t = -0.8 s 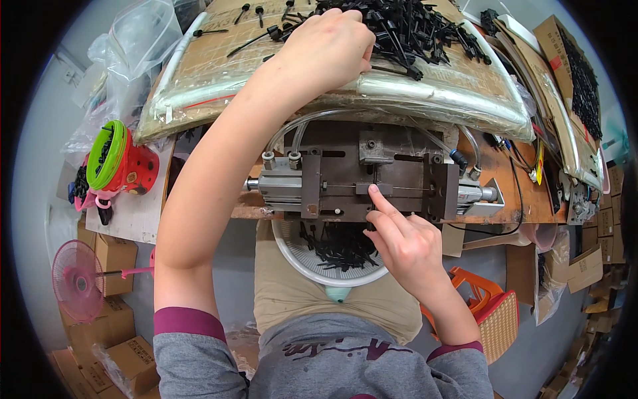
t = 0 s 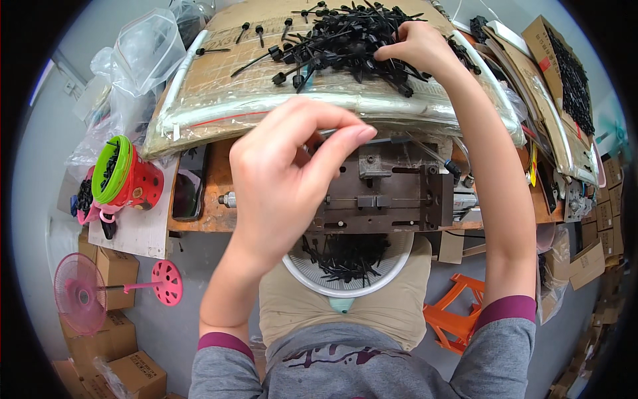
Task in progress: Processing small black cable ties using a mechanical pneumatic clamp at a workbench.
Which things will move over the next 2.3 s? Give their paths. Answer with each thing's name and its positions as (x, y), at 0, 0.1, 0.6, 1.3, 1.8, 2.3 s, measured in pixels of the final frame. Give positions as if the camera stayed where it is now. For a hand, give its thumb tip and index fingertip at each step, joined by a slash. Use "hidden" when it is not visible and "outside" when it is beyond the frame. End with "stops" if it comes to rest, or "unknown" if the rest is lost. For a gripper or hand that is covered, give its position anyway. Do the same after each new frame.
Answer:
black cable tie: (384, 141) (374, 174) (384, 198) (369, 193) (375, 191) (375, 195)
small bunch of black cable ties: hidden hidden (427, 53) (469, 33) (445, 57) (482, 62)
left hand: (354, 135)/(351, 131) (349, 160)/(349, 157) (358, 226)/(370, 207) (376, 248)/(375, 233) (375, 245)/(377, 231) (384, 252)/(385, 228)
right hand: (383, 55)/(406, 47) (386, 59)/(405, 51) (426, 68)/(423, 51) (463, 47)/(463, 39) (444, 70)/(439, 54) (475, 71)/(466, 66)

